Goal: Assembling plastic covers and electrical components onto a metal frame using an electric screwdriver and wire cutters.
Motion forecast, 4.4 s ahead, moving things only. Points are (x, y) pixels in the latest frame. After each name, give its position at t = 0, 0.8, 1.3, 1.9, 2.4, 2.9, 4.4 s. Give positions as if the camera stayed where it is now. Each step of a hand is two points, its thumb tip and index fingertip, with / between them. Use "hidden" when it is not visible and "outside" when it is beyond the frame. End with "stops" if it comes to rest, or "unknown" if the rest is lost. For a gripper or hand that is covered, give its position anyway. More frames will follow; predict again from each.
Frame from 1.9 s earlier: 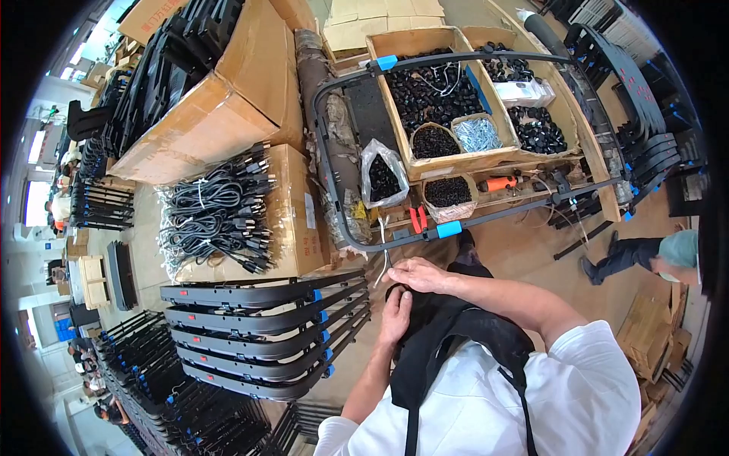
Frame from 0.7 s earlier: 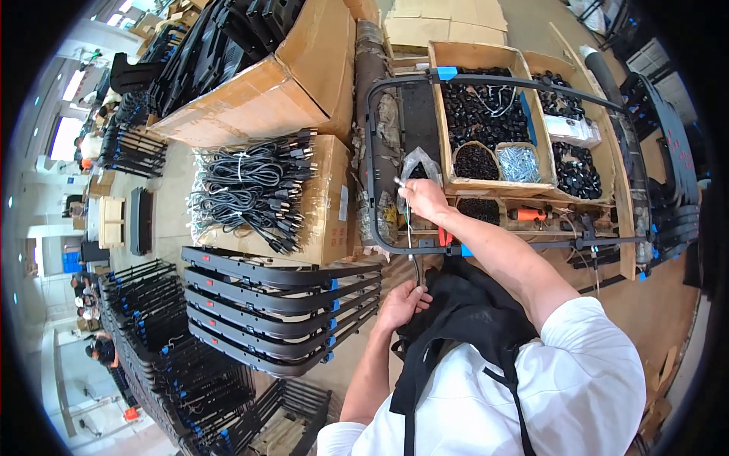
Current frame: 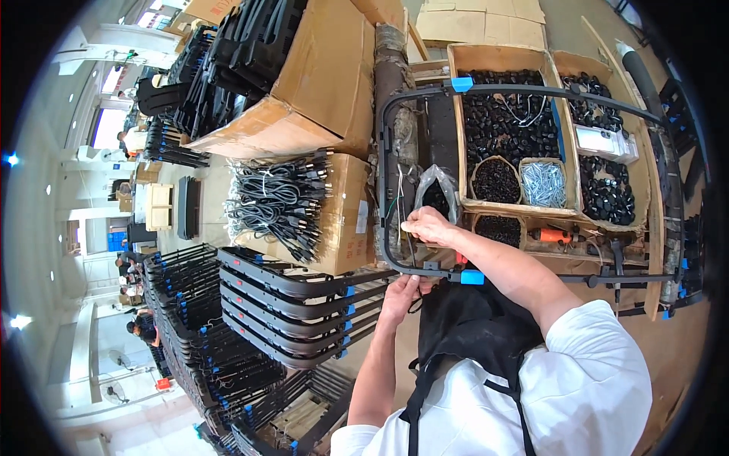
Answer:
black power cord with white and green wire ends: (413, 262) (412, 269) (414, 266) (416, 269) (412, 268) (414, 272) (394, 292)
small black cord clip: hidden hidden hidden (436, 238) (449, 291) (428, 273) (412, 281)
right hand: (401, 223)/(413, 233) (443, 200)/(443, 200) (441, 199)/(445, 196) (437, 239)/(436, 237) (453, 295)/(452, 293) (432, 268)/(429, 267) (414, 287)/(410, 281)

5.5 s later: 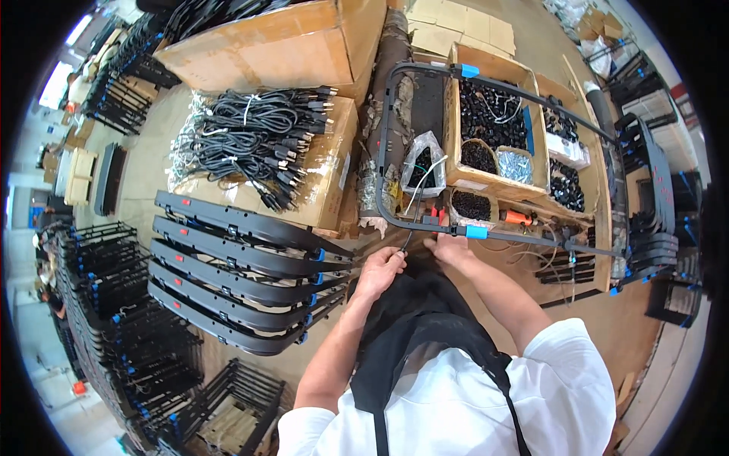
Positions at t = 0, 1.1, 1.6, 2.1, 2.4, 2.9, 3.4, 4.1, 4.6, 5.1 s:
red-handled pliers: (439, 213) (432, 263) (437, 264) (442, 266) (432, 270) (415, 266) (415, 261) (437, 273) (434, 228) (444, 218)
small black cord clip: (404, 250) (409, 237) (406, 237) (416, 234) hidden hidden hidden hidden hidden hidden
left hand: (401, 254)/(404, 255) (408, 238)/(413, 243) (399, 237)/(404, 243) (400, 237)/(401, 242) (420, 206)/(403, 204) (425, 200)/(413, 200) (426, 197)/(414, 199) (426, 196)/(413, 199) (419, 202)/(406, 206) (395, 158)/(388, 148)
right hand: (424, 244)/(443, 235) (429, 282)/(434, 253) (430, 287)/(430, 247) (428, 289)/(436, 245) (420, 290)/(430, 249) (401, 280)/(423, 246) (405, 277)/(426, 245) (422, 287)/(424, 286) (423, 224)/(424, 227) (442, 240)/(439, 245)

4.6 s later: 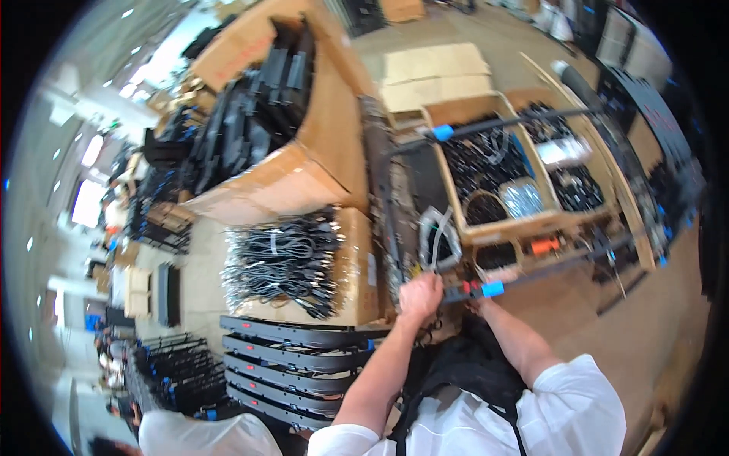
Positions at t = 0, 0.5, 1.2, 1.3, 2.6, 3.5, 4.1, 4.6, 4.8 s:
black vented plastic cover: hidden hidden (219, 128) (218, 128) (421, 218) (410, 216) stops
left hand: (442, 276)/(434, 283) (406, 249)/(398, 241) (208, 159)/(213, 156) (209, 152)/(213, 151) (375, 280)/(384, 276) (503, 254)/(508, 252) (488, 272)/(495, 268) (498, 260)/(498, 264) (502, 256)/(501, 263)
right hand: (463, 286)/(465, 288) (483, 296)/(481, 301) (514, 299)/(513, 303) (514, 299)/(516, 304) (431, 236)/(436, 234) (556, 265)/(549, 266) (548, 293)/(544, 298) (535, 249)/(532, 259) (545, 247)/(548, 253)

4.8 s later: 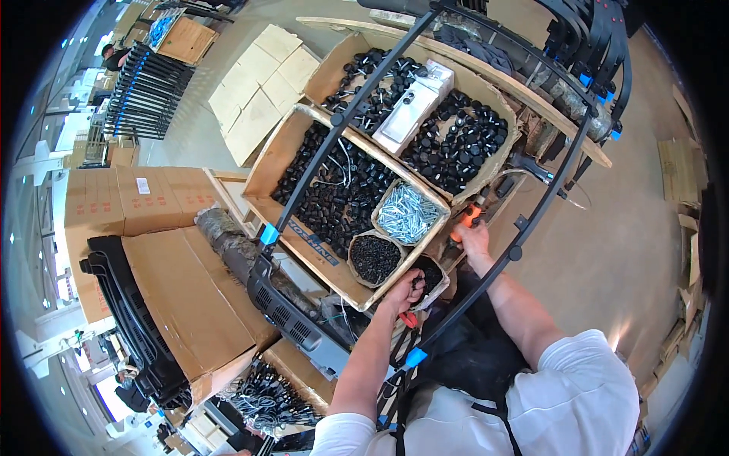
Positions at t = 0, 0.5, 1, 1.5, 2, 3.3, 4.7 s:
black vented plastic cover: (298, 327) (298, 327) (298, 327) (298, 327) (298, 327) (298, 327) (315, 334)
orange electric screwdriver: (466, 222) (508, 265) (561, 312) (448, 316) (370, 356) (329, 389) (267, 364)
handful of small black screws: (417, 284) (424, 279) (418, 283) (393, 289) (373, 330) (346, 351) hidden
left hand: (418, 270)/(422, 277) (422, 268)/(429, 274) (412, 272)/(424, 271) (380, 278)/(390, 271) (352, 327)/(359, 321) (329, 354)/(331, 344) (323, 345)/(314, 340)
right hand: (458, 222)/(466, 222) (491, 266)/(487, 261) (533, 302)/(546, 260) (432, 314)/(417, 268) (374, 351)/(343, 325) (333, 383)/(310, 360) (283, 363)/(264, 344)

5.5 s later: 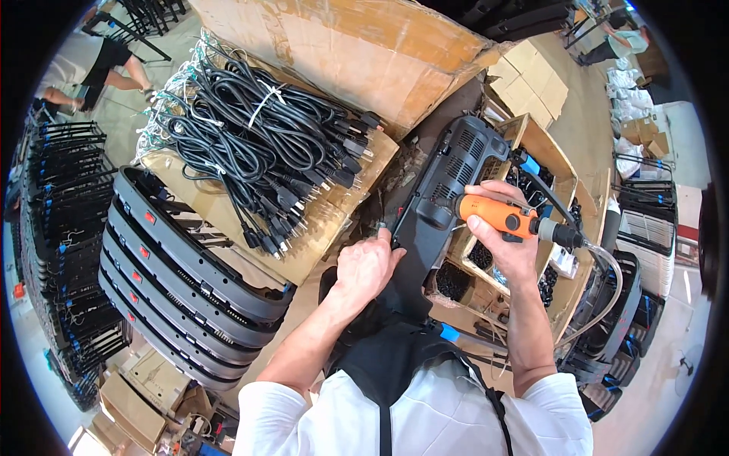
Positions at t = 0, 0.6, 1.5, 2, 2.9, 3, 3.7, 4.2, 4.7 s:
orange electric screwdriver: (501, 217) (496, 212) (482, 213) (480, 209) (473, 206) (501, 229) (515, 337) (518, 351) (515, 351)
left hand: (401, 254)/(380, 247) (407, 254)/(389, 251) (412, 257)/(394, 256) (409, 258)/(391, 254) (390, 283)/(378, 254) (386, 299)/(375, 261) (409, 313)/(412, 295) (414, 317)/(415, 289) (416, 322)/(425, 318)
right hand: (471, 221)/(483, 188) (463, 217)/(475, 184) (453, 220)/(463, 184) (451, 215)/(462, 181) (446, 215)/(456, 181) (470, 232)/(487, 194) (499, 340)/(513, 316) (505, 357)/(518, 334) (501, 356)/(516, 333)

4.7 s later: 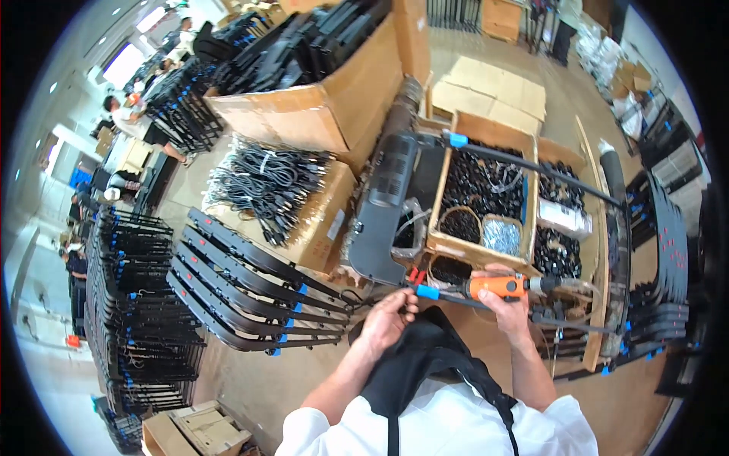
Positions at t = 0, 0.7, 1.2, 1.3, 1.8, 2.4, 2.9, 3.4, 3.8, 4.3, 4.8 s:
orange electric screwdriver: (499, 287) (445, 297) (445, 302) (442, 297) (428, 288) (423, 278) (424, 278) (419, 290) (417, 290) (410, 297) (400, 286)
handful of small black screws: (404, 308) (401, 300) (399, 314) (395, 316) hidden hidden hidden hidden (377, 299) (391, 302) (389, 299)
left hand: (399, 293)/(410, 291) (396, 280)/(406, 285) (397, 297)/(408, 300) (392, 302)/(403, 304) (375, 296)/(384, 299) (355, 237)/(354, 238) (353, 238)/(352, 239) (337, 249)/(345, 246) (372, 282)/(380, 286) (387, 287)/(392, 291) (382, 284)/(390, 287)
right hand: (482, 294)/(490, 267) (427, 306)/(432, 279) (426, 309)/(433, 283) (424, 305)/(431, 279) (410, 296)/(415, 271) (407, 291)/(408, 265) (407, 292)/(408, 267) (407, 300)/(402, 279) (404, 300)/(399, 280) (395, 308)/(393, 280) (385, 296)/(384, 269)

